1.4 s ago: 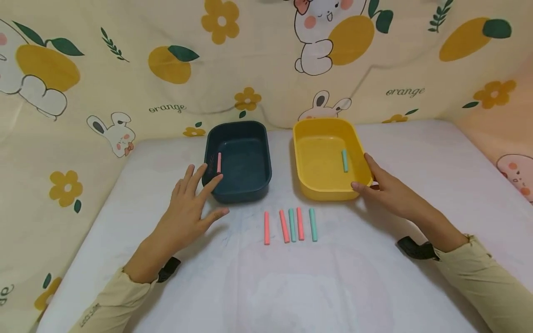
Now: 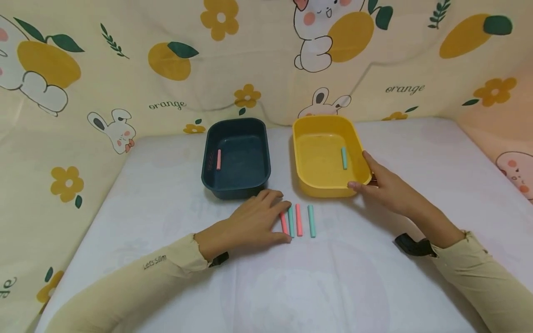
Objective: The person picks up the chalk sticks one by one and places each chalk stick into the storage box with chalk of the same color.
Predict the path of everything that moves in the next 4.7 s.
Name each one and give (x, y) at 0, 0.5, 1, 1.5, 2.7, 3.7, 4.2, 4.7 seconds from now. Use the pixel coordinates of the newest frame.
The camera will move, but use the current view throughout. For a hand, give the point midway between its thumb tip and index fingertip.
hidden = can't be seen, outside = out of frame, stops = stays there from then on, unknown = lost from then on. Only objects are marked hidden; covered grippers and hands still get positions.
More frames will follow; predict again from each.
teal chalk stick: (291, 221) (290, 220) (290, 220) (293, 213) (306, 160) (328, 137) (336, 141) (343, 148)
left hand: (295, 222) (296, 221) (297, 221) (298, 213) (310, 162) (333, 140) (342, 144) (348, 152)

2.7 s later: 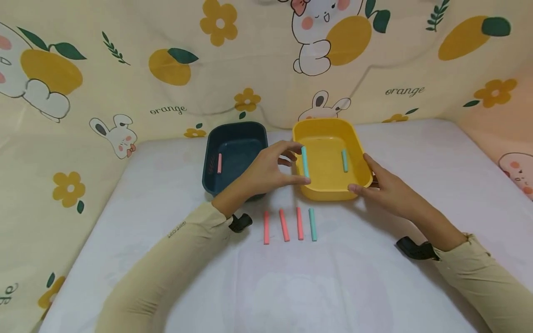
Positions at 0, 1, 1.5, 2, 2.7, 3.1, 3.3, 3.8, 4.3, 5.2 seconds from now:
teal chalk stick: (306, 163) (328, 140) (336, 144) (343, 150) (338, 162) stops
left hand: (310, 165) (333, 142) (342, 146) (348, 154) (344, 165) (347, 160) (352, 156) (354, 157) (339, 172) (317, 214)

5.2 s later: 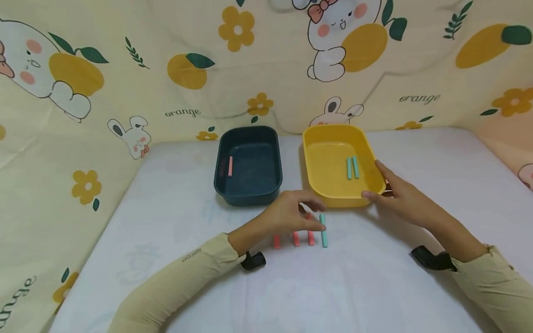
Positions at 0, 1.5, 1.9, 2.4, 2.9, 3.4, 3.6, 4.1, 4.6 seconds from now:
teal chalk stick: (323, 231) (324, 230) (322, 228) (327, 225) (324, 206) (329, 160) (332, 156) (336, 150) (347, 148)
left hand: (329, 219) (331, 230) (330, 229) (333, 226) (331, 206) (334, 161) (337, 156) (343, 151) (353, 149)

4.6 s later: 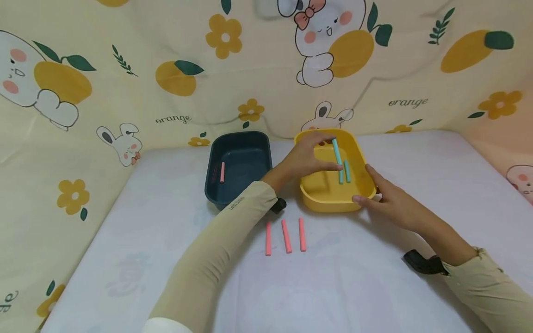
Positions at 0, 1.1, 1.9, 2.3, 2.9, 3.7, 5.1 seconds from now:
teal chalk stick: (337, 152) (334, 174) stops
left hand: (343, 153) (341, 174) (339, 163) (334, 157) (326, 160) (255, 157) (221, 184)

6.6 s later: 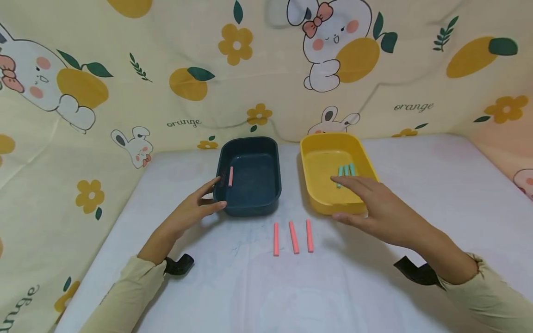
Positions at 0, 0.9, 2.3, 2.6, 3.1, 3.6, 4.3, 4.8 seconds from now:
pink chalk stick: (309, 236) (309, 236) (309, 239) (306, 236) (305, 235) (298, 226) (277, 208) (262, 190)
right hand: (338, 198) (313, 235) (311, 240) (310, 238) (308, 237) (301, 230) (280, 209) (266, 191)

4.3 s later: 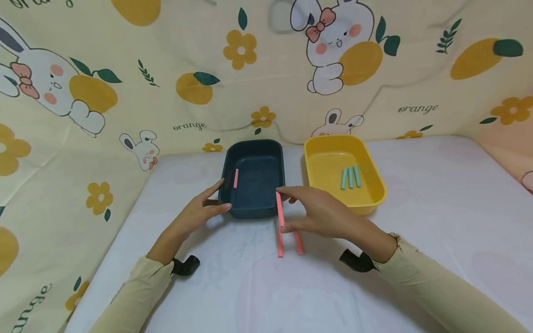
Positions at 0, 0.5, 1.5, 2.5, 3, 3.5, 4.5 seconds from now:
pink chalk stick: (281, 210) (266, 192) (254, 183) (248, 179) (242, 178) stops
right hand: (284, 210) (270, 193) (257, 183) (251, 179) (246, 177) stops

